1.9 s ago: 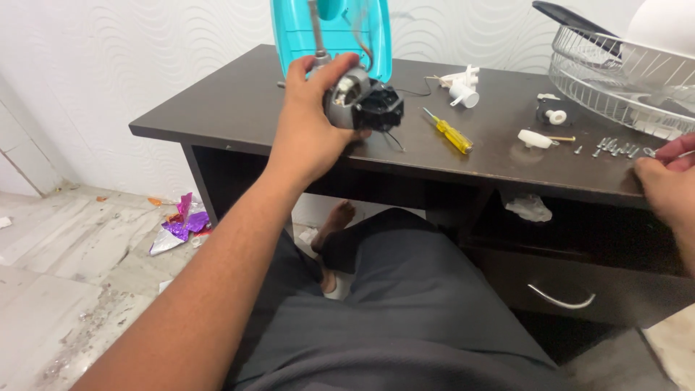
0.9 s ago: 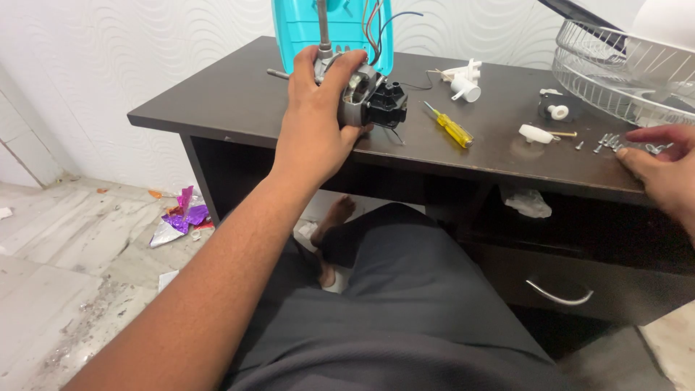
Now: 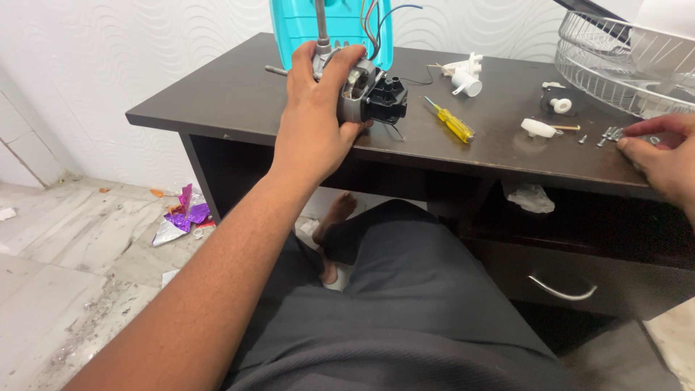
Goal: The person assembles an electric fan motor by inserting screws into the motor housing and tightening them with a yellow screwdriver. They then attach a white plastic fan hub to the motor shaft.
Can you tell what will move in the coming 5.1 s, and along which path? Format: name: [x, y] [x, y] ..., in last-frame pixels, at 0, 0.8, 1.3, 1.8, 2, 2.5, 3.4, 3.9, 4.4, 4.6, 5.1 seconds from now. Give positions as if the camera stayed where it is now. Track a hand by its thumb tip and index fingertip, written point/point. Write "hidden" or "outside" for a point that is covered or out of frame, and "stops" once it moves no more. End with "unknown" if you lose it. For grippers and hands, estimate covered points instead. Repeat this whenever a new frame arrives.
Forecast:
small silver screw: hidden hidden hidden [383, 115] [379, 108] [376, 106] [375, 102] [376, 107] stops
left hand: [366, 125]/[358, 50] [367, 126]/[359, 50] [365, 126]/[357, 52] [363, 119]/[350, 48] [359, 118]/[345, 45] [361, 118]/[338, 47] [364, 115]/[339, 46] [363, 117]/[340, 47] [368, 114]/[340, 47] [369, 114]/[342, 47] [380, 118]/[343, 49]
right hand: [622, 142]/[629, 139] [607, 145]/[619, 143] [470, 112]/[469, 103] [390, 121]/[389, 115] [387, 110]/[384, 106] [381, 106]/[375, 111] [381, 101]/[373, 108] [384, 105]/[382, 115] [380, 117]/[374, 108] [382, 123]/[376, 111] [439, 126]/[463, 114]

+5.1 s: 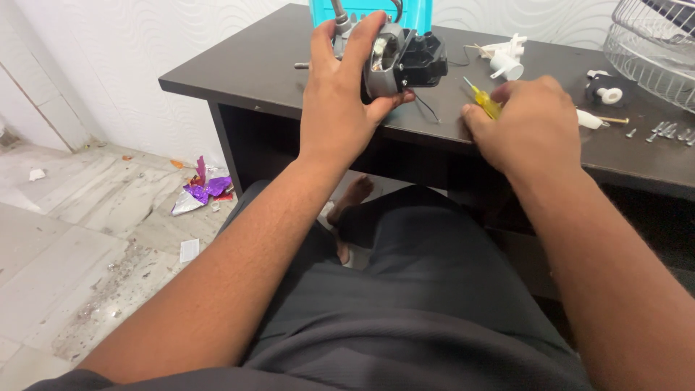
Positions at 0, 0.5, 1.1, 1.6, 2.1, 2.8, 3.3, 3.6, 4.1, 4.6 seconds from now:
yellow screwdriver: [490, 105] [531, 96] [486, 102] [478, 96] [477, 98] [473, 93] [464, 111] [464, 112] [469, 102] [471, 100]
right hand: [472, 107]/[499, 96] [525, 100]/[539, 98] [493, 90]/[491, 107] [472, 96]/[481, 88] [489, 75]/[494, 97] [474, 87]/[483, 100] [466, 101]/[468, 114] [466, 110]/[474, 115] [478, 85]/[472, 113] [483, 96]/[485, 113]

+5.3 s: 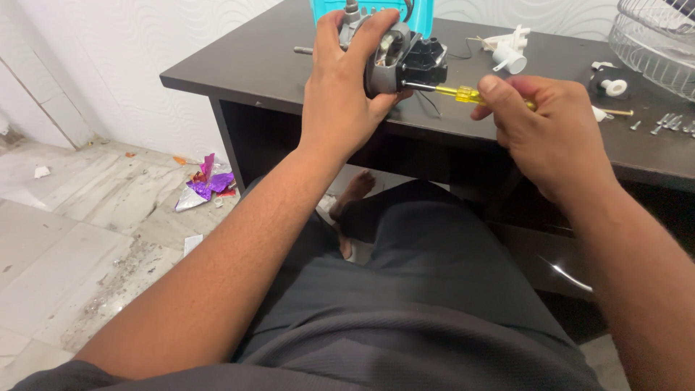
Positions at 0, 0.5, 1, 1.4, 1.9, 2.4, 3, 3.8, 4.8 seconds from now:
yellow screwdriver: [474, 96] [476, 97] [477, 97] [491, 92] [468, 102] [456, 93] stops
left hand: [411, 92]/[390, 14] [407, 95]/[392, 14] [406, 99]/[393, 14] [407, 98]/[393, 13] [404, 103]/[401, 16] stops
right hand: [487, 85]/[479, 119] [488, 91]/[486, 109] [480, 100]/[486, 104] [513, 77]/[499, 111] [469, 98]/[488, 78] [418, 93]/[424, 75] [420, 85]/[431, 78] [422, 85]/[432, 74] [420, 84]/[430, 73]

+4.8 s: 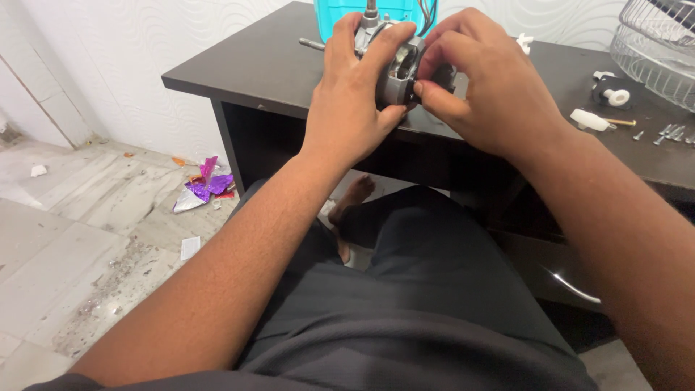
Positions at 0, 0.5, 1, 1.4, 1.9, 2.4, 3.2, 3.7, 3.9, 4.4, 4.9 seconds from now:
grey and black fan motor: [405, 71] [406, 68] [406, 68] [401, 62] stops
yellow screwdriver: [461, 102] [461, 102] [461, 102] [461, 102] [461, 102] [461, 102] [461, 102] [461, 102] [461, 102] [461, 102] [480, 92]
small silver screw: hidden hidden hidden hidden [651, 139] [648, 139] [442, 80] [416, 62] [417, 62] [412, 67] [413, 68]
left hand: [406, 110]/[408, 27] [406, 108]/[408, 25] [404, 105]/[406, 25] [408, 91]/[396, 17] stops
right hand: [423, 92]/[434, 80] [428, 93]/[441, 86] [444, 110]/[456, 106] [459, 112]/[466, 110] [674, 136]/[684, 137] [656, 138]/[667, 139] [452, 85]/[454, 72] [419, 64]/[429, 63] [419, 67]/[428, 66] [408, 79]/[413, 67] [420, 78]/[422, 66]

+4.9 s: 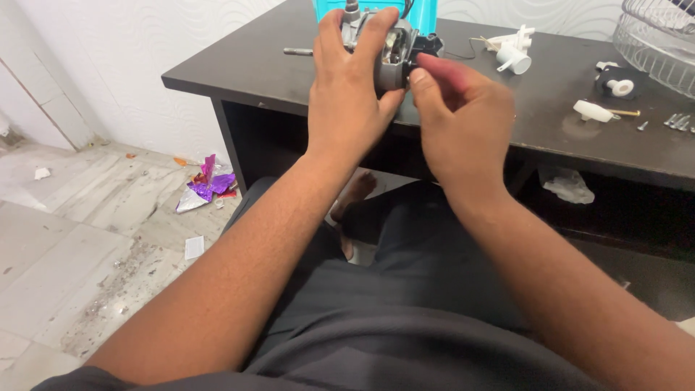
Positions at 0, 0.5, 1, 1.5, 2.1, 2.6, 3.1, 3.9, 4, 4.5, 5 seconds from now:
grey and black fan motor: [397, 54] [399, 55] [398, 58] [398, 58] [397, 58] [396, 58] [395, 58] [397, 58] [397, 59] [399, 69] [400, 69]
yellow screwdriver: [489, 94] [500, 81] [510, 70] [488, 86] [488, 83] [486, 82] [481, 81] [479, 88] [479, 87] [474, 99] [478, 96]
left hand: [402, 90]/[391, 12] [402, 87]/[392, 12] [401, 88]/[391, 15] [403, 91]/[392, 14] [402, 90]/[392, 15] [402, 89]/[392, 15] [402, 89]/[392, 14] [405, 90]/[393, 14] [406, 90]/[393, 15] [409, 104]/[400, 24] [409, 104]/[400, 25]
right hand: [418, 74]/[420, 61] [428, 82]/[427, 69] [512, 81]/[521, 80] [484, 93]/[492, 77] [485, 92]/[494, 78] [483, 88]/[492, 73] [477, 82]/[484, 74] [489, 66]/[475, 90] [487, 72]/[484, 82] [484, 89]/[469, 110] [484, 105]/[489, 95]

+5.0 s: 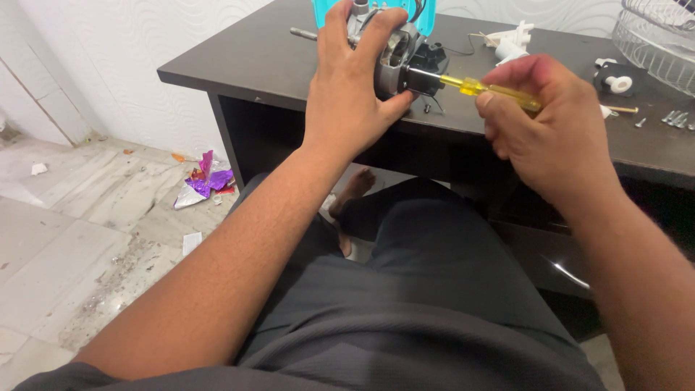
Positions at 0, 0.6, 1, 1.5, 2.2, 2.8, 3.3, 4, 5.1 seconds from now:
right hand: [483, 99]/[489, 89] [475, 99]/[497, 89] [487, 78]/[474, 112] [480, 101]/[495, 96] [493, 87]/[500, 101] [501, 71]/[493, 106] [496, 76]/[489, 100] [497, 75]/[484, 103] [491, 86]/[489, 99]

